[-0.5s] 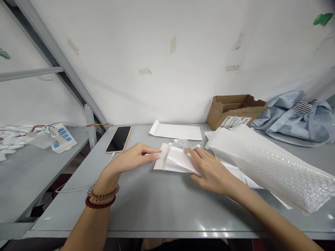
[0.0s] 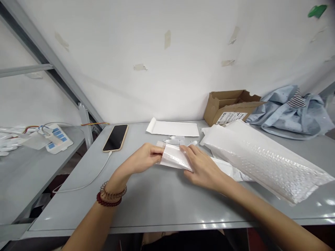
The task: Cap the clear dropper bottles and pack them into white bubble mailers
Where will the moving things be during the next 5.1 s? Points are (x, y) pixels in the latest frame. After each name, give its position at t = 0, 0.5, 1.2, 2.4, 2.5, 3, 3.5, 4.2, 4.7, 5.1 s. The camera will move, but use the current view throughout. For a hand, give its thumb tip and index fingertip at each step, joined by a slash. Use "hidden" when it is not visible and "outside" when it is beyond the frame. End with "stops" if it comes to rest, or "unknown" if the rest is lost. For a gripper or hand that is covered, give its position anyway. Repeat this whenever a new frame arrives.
white bubble mailer: (196, 160) (205, 146) (191, 161) (172, 204) (168, 205) (187, 161) (187, 160) (195, 168) (192, 160) (193, 173)
clear dropper bottle: hidden (170, 152) (154, 154) hidden hidden hidden hidden hidden hidden hidden
clear dropper bottle: hidden (172, 142) (172, 142) (175, 142) (173, 144) (148, 140) (155, 148) hidden hidden hidden
left hand: (161, 160)/(172, 165) (172, 152)/(169, 149) (157, 156)/(158, 155) (169, 149)/(174, 146) (170, 150)/(174, 150) (144, 140)/(146, 139) (156, 154)/(159, 153) (173, 171)/(168, 177) (161, 149)/(158, 155) (160, 158)/(153, 164)
right hand: (189, 170)/(180, 150) (201, 148)/(196, 131) (187, 170)/(179, 151) (173, 219)/(156, 189) (172, 223)/(154, 191) (188, 171)/(177, 150) (187, 169)/(177, 149) (184, 175)/(172, 156) (186, 168)/(178, 149) (168, 179)/(160, 165)

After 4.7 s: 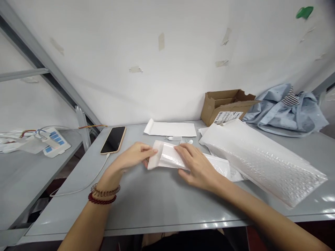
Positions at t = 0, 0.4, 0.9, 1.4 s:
white bubble mailer: (188, 160) (191, 173) (193, 173) (195, 159)
left hand: (157, 149)/(155, 157) (157, 159)/(150, 165) (164, 161)/(158, 163) (160, 143)/(163, 141)
right hand: (182, 169)/(174, 150) (166, 180)/(157, 166) (164, 176)/(160, 164) (173, 156)/(163, 153)

